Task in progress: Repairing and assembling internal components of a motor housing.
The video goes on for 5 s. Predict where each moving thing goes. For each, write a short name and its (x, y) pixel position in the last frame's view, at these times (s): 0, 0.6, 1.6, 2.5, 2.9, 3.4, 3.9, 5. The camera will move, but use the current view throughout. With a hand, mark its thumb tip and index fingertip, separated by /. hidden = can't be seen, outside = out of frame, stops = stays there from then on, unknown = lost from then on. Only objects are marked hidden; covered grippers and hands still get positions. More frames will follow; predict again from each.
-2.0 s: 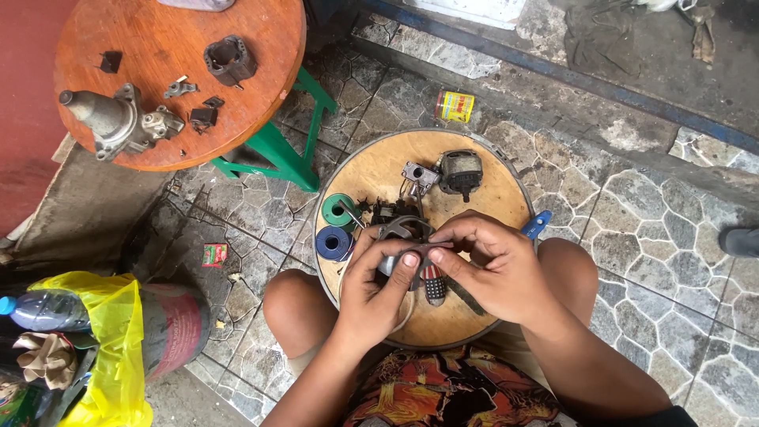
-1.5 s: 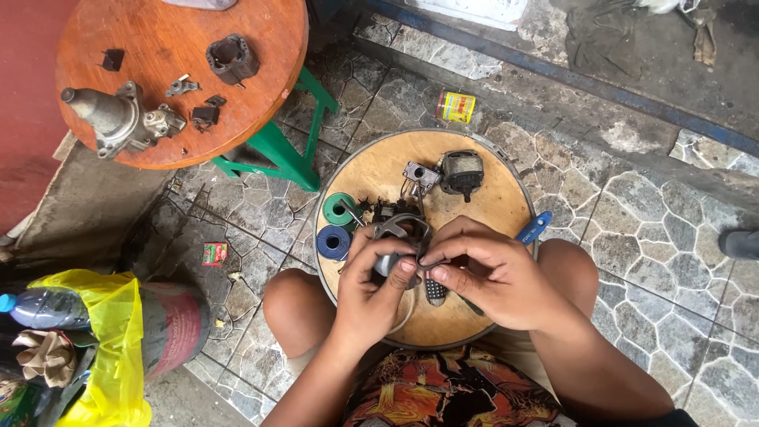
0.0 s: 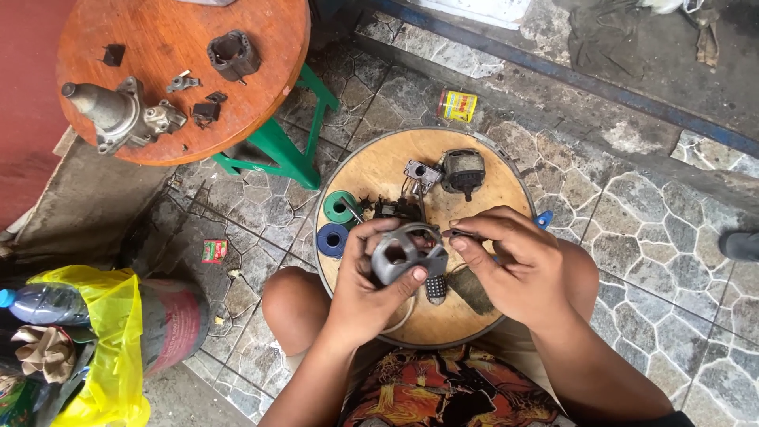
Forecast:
gray metal motor end housing: (406, 253) (407, 265) (396, 251) (401, 256) stops
small folded piece of dark sandpaper: (463, 235) (429, 245) (422, 248) (422, 254) (426, 254) (418, 262) stops
left hand: (421, 273)/(391, 224) (441, 277)/(419, 243) (418, 267)/(393, 240) (430, 276)/(403, 251) (413, 273)/(385, 258) (425, 281)/(398, 263) (421, 282)/(396, 263) (421, 278)/(391, 258)
right hand: (456, 238)/(454, 226) (438, 250)/(431, 237) (421, 279)/(422, 259) (418, 284)/(422, 264) (435, 286)/(440, 264) (414, 290)/(422, 281) (414, 297)/(415, 280) (411, 290)/(414, 272)

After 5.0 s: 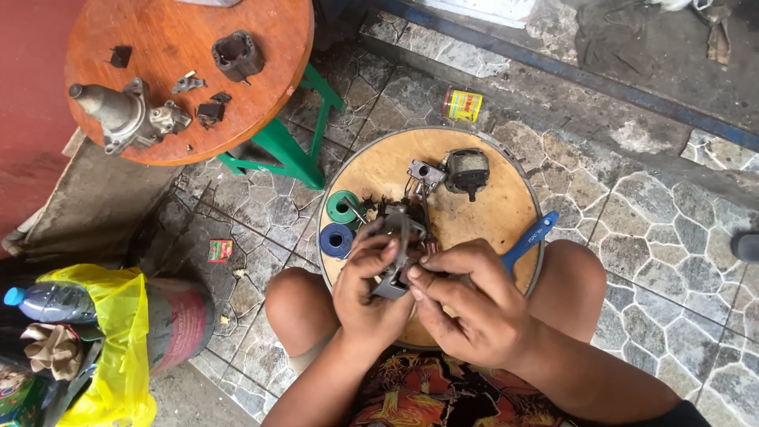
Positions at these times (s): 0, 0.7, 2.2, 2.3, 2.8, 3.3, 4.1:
gray metal motor end housing: (397, 256) (396, 257) (390, 280) (395, 283) (392, 276) stops
left hand: (424, 278)/(393, 257) (425, 273)/(396, 251) (412, 300)/(379, 274) (419, 306)/(387, 275) (415, 304)/(381, 271) (416, 301)/(382, 266) (420, 299)/(391, 276)
right hand: (413, 290)/(417, 272) (419, 287)/(425, 272) (420, 307)/(419, 287) (423, 297)/(422, 278) (421, 301)/(426, 293) (423, 299)/(425, 292) (426, 291)/(428, 287)

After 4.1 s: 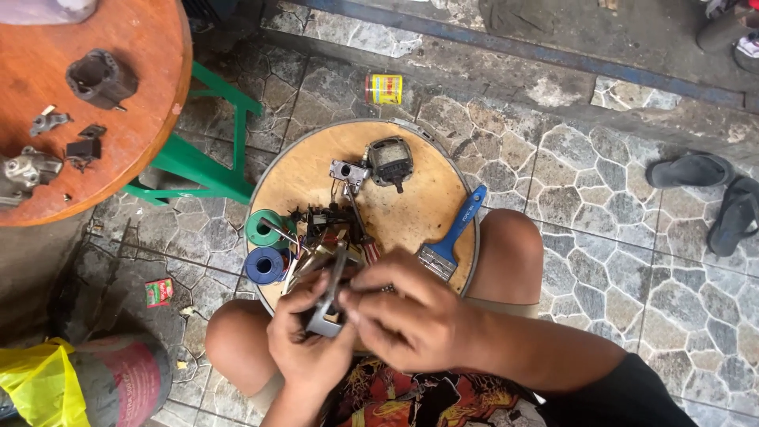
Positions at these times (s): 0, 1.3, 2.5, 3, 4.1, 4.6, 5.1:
small folded piece of dark sandpaper: (345, 287) (335, 283) (333, 296) (340, 295) (340, 287) (342, 281) (345, 287)
left hand: (360, 311)/(324, 295) (362, 303)/(334, 284) (345, 305)/(309, 292) (362, 307)/(325, 288) (364, 310)/(332, 286) stops
right hand: (352, 312)/(354, 307) (341, 308)/(337, 289) (343, 330)/(335, 309) (348, 317)/(349, 308) (346, 311)/(352, 298) (351, 310)/(352, 290) (347, 314)/(357, 302)

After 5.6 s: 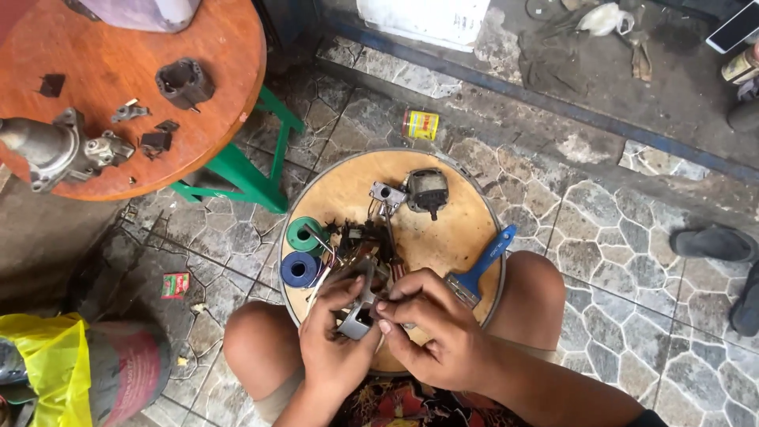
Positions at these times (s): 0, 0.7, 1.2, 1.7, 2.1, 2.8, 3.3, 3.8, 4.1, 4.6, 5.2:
gray metal motor end housing: (361, 302) (360, 306) (364, 310) (369, 311) (358, 305) (361, 307) (370, 314) (369, 314) (370, 324) (362, 341) (364, 329)
small folded piece of dark sandpaper: (381, 300) (379, 303) (383, 298) (385, 291) (379, 302) (382, 302) (388, 299) (386, 306) (389, 317) (381, 339) (384, 337)
left hand: (384, 314)/(362, 291) (380, 317)/(359, 292) (389, 325)/(362, 295) (393, 321)/(370, 296) (384, 317)/(356, 293) (391, 321)/(362, 296) (394, 326)/(372, 302) (395, 329)/(371, 304) (395, 333)/(373, 313) (387, 348)/(366, 330) (389, 340)/(365, 316)
right hand: (386, 328)/(390, 316) (381, 332)/(390, 322) (381, 323)/(391, 318) (384, 314)/(390, 305) (378, 328)/(387, 323) (382, 326)/(388, 320) (387, 318)/(393, 316) (384, 328)/(392, 324) (386, 341)/(394, 332) (378, 361)/(388, 360) (385, 358)/(395, 355)

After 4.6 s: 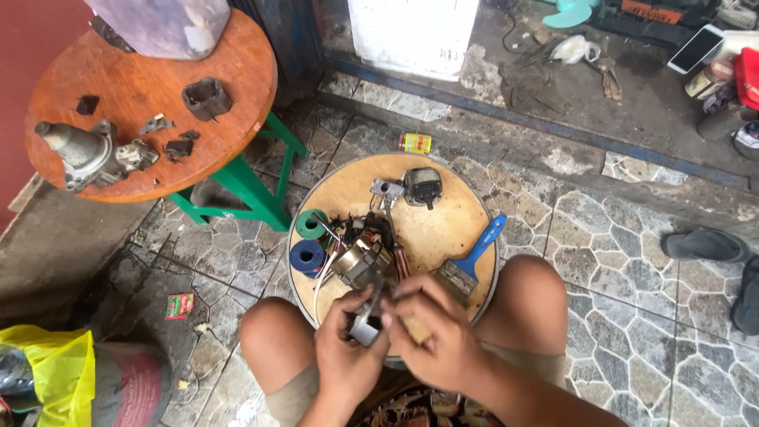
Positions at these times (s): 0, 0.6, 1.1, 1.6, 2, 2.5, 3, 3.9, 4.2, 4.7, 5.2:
gray metal motor end housing: (369, 313) (370, 305) (369, 304) (365, 300) (363, 296) (363, 300) (366, 302) (361, 302) (366, 301) (369, 301) (374, 304)
small folded piece of dark sandpaper: (387, 298) (389, 294) (392, 289) (384, 284) (381, 280) (381, 286) (385, 287) (383, 293) (386, 286) (388, 283) (391, 279)
left hand: (392, 319)/(372, 302) (394, 315)/(371, 293) (394, 311)/(370, 291) (388, 306)/(365, 286) (386, 305)/(363, 284) (385, 309)/(361, 290) (389, 309)/(367, 292) (385, 310)/(359, 295) (389, 309)/(366, 292) (394, 309)/(373, 289) (397, 308)/(376, 290)
right hand: (385, 318)/(394, 316) (391, 314)/(400, 310) (392, 307)/(402, 305) (385, 304)/(392, 296) (385, 298)/(390, 293) (385, 306)/(392, 302) (387, 306)/(396, 303) (387, 310)/(394, 308) (388, 307)/(396, 303) (388, 302)/(396, 298) (394, 295)/(397, 288)

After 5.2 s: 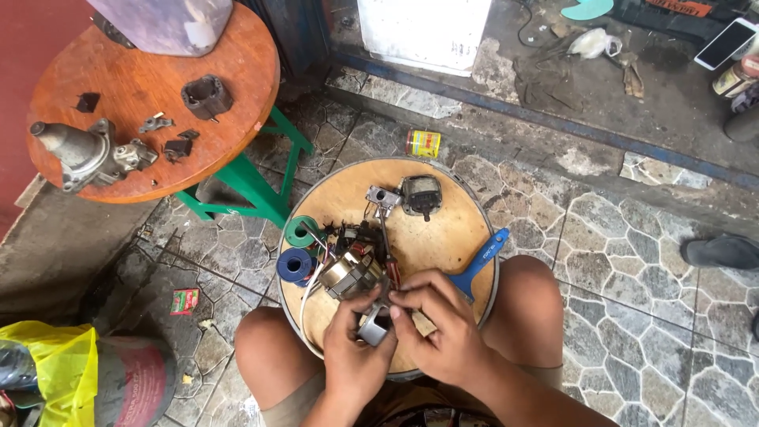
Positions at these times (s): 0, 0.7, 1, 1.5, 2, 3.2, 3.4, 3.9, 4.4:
small folded piece of dark sandpaper: (393, 292) (393, 295) (389, 295) (387, 304) stops
left hand: (399, 318)/(378, 299) (398, 317)/(377, 300) (394, 320)/(371, 302) (389, 320)/(365, 298) stops
right hand: (395, 309)/(398, 302) (394, 311)/(403, 310) (386, 322)/(396, 313) (386, 328)/(397, 320) (389, 327)/(397, 322) (381, 327)/(394, 325) stops

